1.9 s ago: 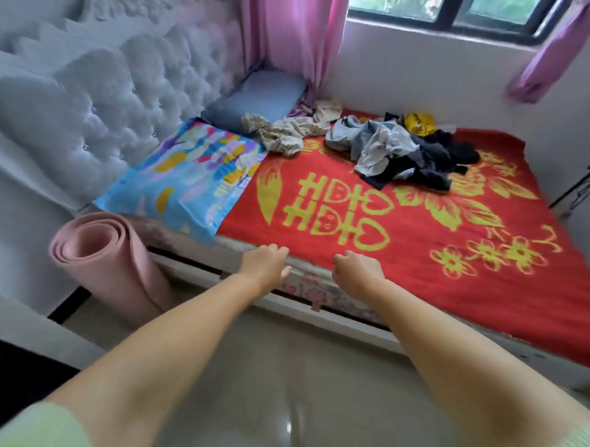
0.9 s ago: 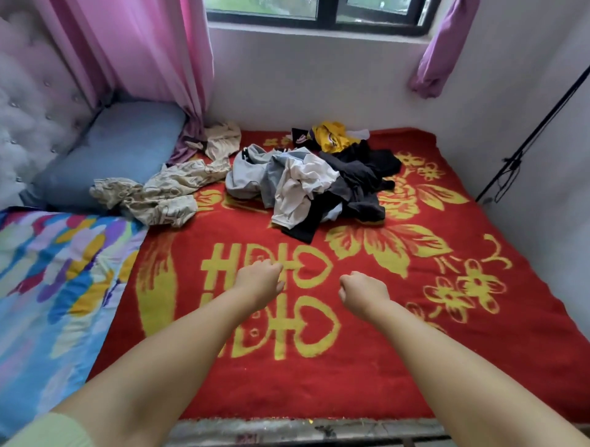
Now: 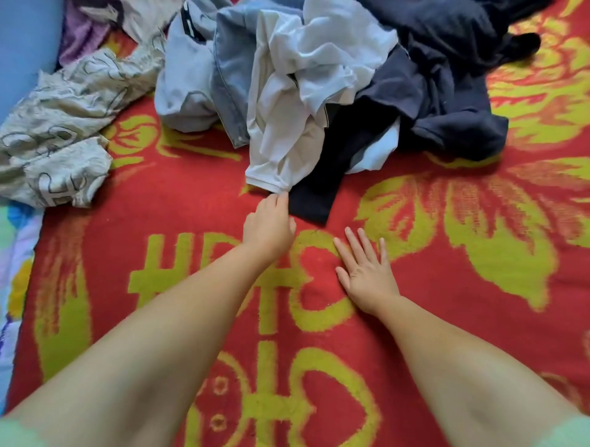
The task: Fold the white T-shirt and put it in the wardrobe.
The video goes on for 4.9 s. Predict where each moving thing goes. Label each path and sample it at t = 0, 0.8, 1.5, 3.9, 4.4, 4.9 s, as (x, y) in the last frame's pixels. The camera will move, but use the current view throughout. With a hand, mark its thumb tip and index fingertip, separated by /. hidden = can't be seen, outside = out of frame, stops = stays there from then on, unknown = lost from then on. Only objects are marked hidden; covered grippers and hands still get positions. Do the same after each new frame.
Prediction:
white printed T-shirt: (304, 88) (296, 153) (261, 206) hidden hidden (125, 247)
left hand: (289, 215)/(283, 197) (283, 265)/(275, 272) unknown

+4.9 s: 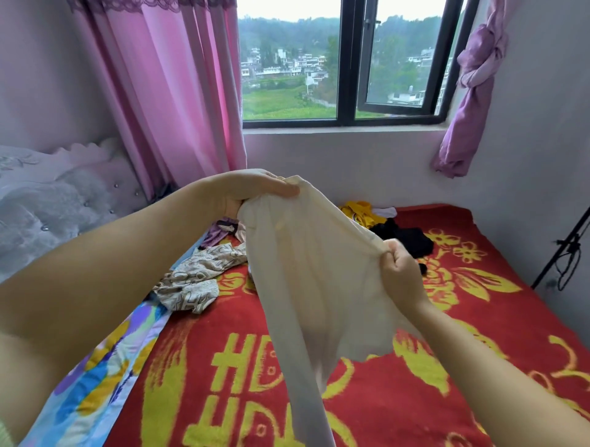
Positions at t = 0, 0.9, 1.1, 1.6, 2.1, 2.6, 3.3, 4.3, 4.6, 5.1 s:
white printed T-shirt: (315, 281) (325, 257) (341, 345) (343, 417) (334, 403) (328, 375) (336, 416) (331, 414) (329, 411) (325, 404)
left hand: (294, 195)/(294, 204) (298, 233)/(300, 235) (328, 379)/(317, 382) outside outside outside/(329, 420) outside outside outside/(317, 431) (296, 387)/(293, 374)
right hand: (384, 250)/(378, 256) (430, 261)/(422, 261) (434, 338)/(425, 335) (357, 402)/(340, 379) outside outside/(347, 432) outside outside/(353, 443) (373, 444)/(345, 427) (347, 376)/(341, 367)

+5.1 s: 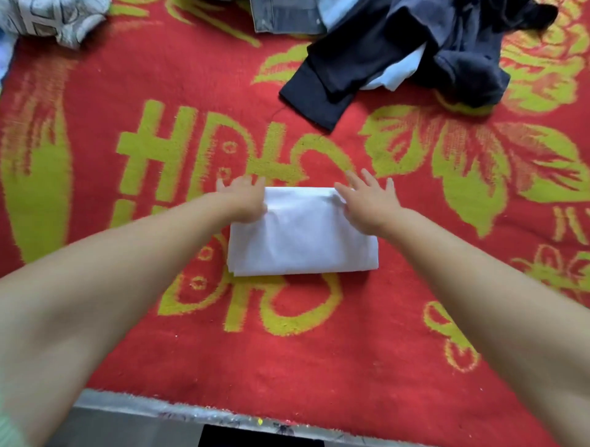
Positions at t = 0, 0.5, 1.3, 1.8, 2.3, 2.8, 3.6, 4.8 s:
white printed T-shirt: (303, 231) (301, 229) (301, 228) (302, 224) outside hidden hidden outside
left hand: (262, 205)/(259, 184) (248, 217)/(240, 194) (262, 289)/(267, 245) (263, 242)/(288, 211) (34, 371)/(76, 291) outside outside outside
right hand: (347, 201)/(339, 185) (358, 218)/(367, 196) (347, 293)/(331, 249) (334, 231)/(315, 205) (204, 293)/(120, 269) outside outside outside

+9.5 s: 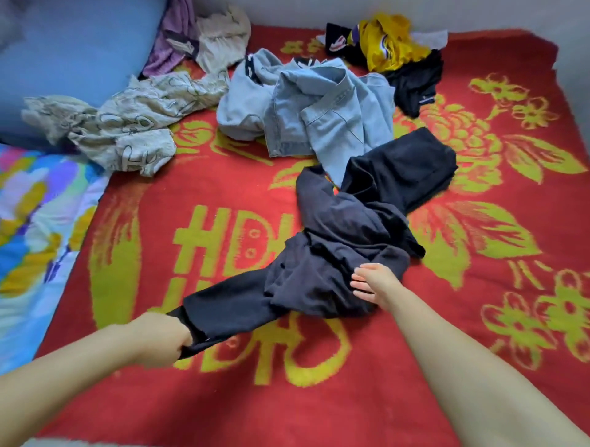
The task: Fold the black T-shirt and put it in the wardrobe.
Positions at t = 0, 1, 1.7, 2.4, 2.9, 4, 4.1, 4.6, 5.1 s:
black T-shirt: (341, 247) (336, 248) (338, 274) (546, 131) (537, 130) (440, 92) (417, 102) (317, 194) (291, 158)
left hand: (169, 343)/(170, 355) (289, 285)/(277, 267) (290, 230)/(288, 240) unknown
right hand: (354, 273)/(355, 269) (331, 278)/(341, 260) (373, 208)/(362, 209) unknown

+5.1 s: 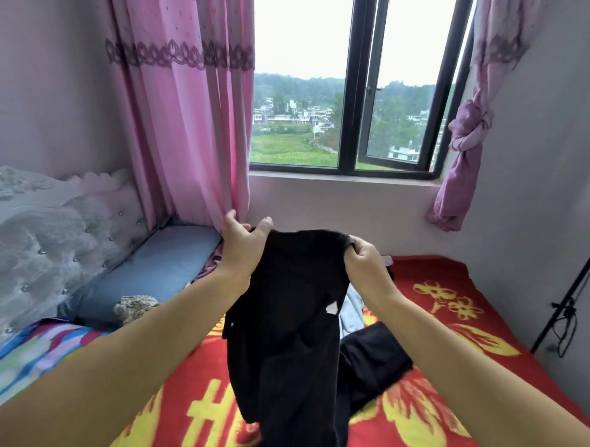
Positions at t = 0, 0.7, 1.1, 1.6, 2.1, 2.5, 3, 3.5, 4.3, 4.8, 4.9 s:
black T-shirt: (288, 332) (308, 345) (307, 333) (312, 328) (325, 340) (328, 325) (288, 301) (297, 290) (405, 259) outside outside
left hand: (270, 217)/(246, 211) (288, 217)/(288, 225) (235, 216)/(240, 226) (242, 208)/(251, 224) (306, 212)/(318, 229) (321, 220)/(326, 216) (297, 183)/(294, 185) (285, 171)/(282, 173) (378, 168)/(368, 176) outside outside
right hand: (342, 245)/(328, 255) (391, 327)/(383, 332) (384, 241)/(374, 245) (381, 211)/(376, 236) (307, 251)/(298, 236) (334, 225)/(316, 210) (364, 292)/(355, 295) (418, 296)/(413, 303) (539, 253)/(543, 260) outside outside

